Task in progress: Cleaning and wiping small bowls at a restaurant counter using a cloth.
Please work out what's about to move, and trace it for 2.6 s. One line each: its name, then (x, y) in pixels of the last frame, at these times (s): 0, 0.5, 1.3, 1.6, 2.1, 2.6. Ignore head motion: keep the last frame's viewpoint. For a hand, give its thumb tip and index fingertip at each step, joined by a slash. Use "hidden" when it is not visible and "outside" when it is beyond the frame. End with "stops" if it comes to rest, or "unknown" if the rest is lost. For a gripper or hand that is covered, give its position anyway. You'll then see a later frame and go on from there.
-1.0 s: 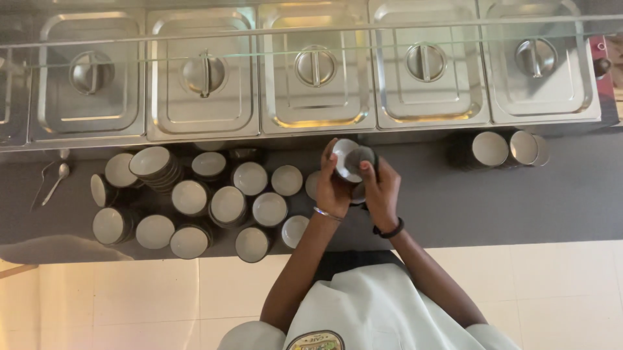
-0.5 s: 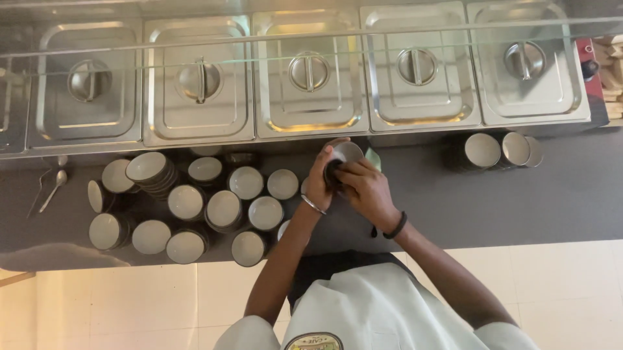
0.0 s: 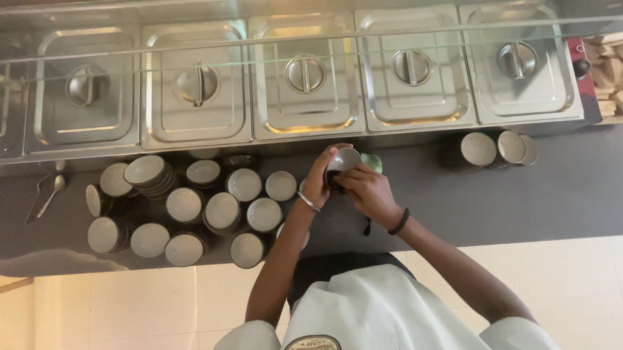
small dark bowl with white inside: (344, 165) (355, 179) (376, 173) (404, 177) (460, 156) (467, 147)
black wiping cloth: (337, 181) (357, 174) (371, 196) (420, 197) (413, 208) (412, 197)
left hand: (332, 147)/(349, 146) (345, 159)/(356, 159) (369, 157)/(371, 147) (391, 161)/(398, 166) (452, 175)/(458, 168) (438, 168)/(449, 144)
right hand: (349, 186)/(340, 177) (365, 185)/(356, 174) (367, 202)/(373, 181) (419, 189)/(418, 184) (417, 202)/(417, 200) (414, 191)/(412, 190)

